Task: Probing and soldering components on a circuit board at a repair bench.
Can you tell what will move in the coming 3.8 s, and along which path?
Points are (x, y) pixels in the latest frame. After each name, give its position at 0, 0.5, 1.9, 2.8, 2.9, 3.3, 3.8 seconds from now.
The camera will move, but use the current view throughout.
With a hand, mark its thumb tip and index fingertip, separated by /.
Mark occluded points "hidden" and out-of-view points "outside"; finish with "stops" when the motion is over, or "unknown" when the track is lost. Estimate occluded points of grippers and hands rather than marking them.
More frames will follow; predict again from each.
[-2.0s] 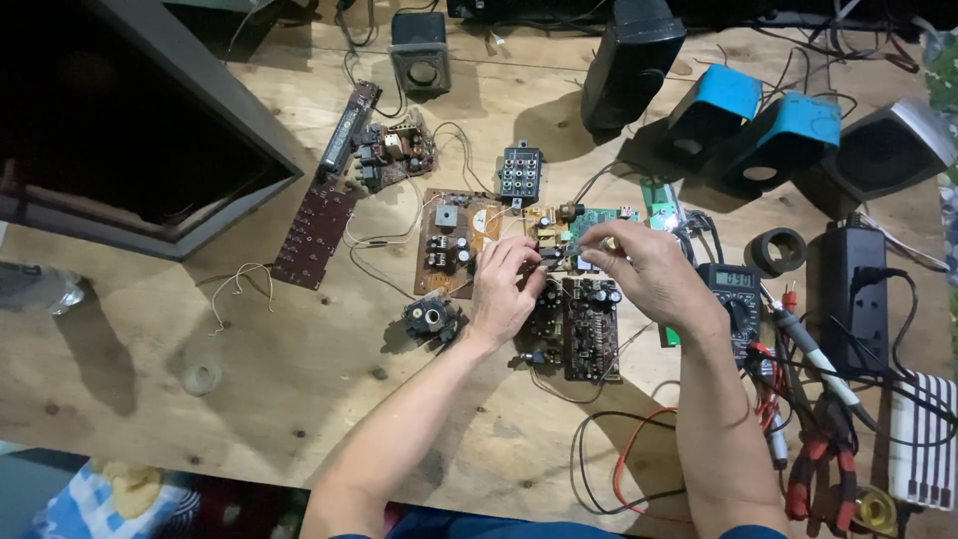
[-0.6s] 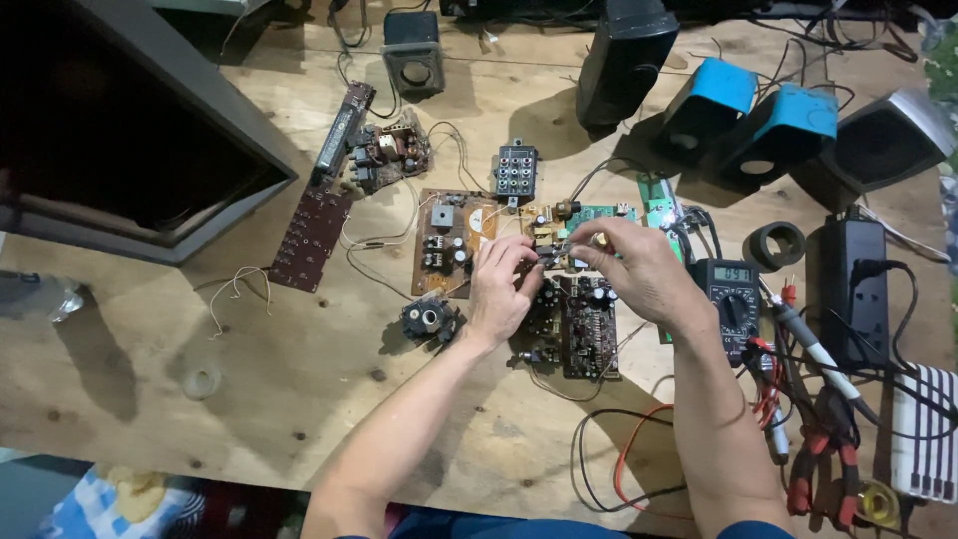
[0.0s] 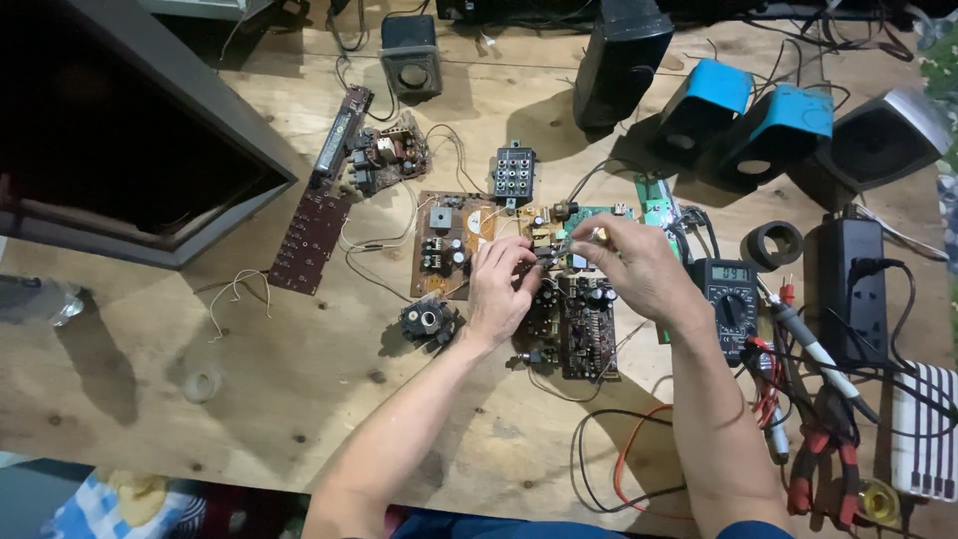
small screwdriver with brass-colored handle: (579, 241) (585, 247) outside (580, 228) (578, 227) (564, 234) (581, 230)
right hand: (574, 244)/(569, 233) (580, 248)/(576, 237) outside (571, 223)/(571, 210) (566, 226)/(565, 215) (555, 233)/(555, 227) (571, 228)/(570, 220)

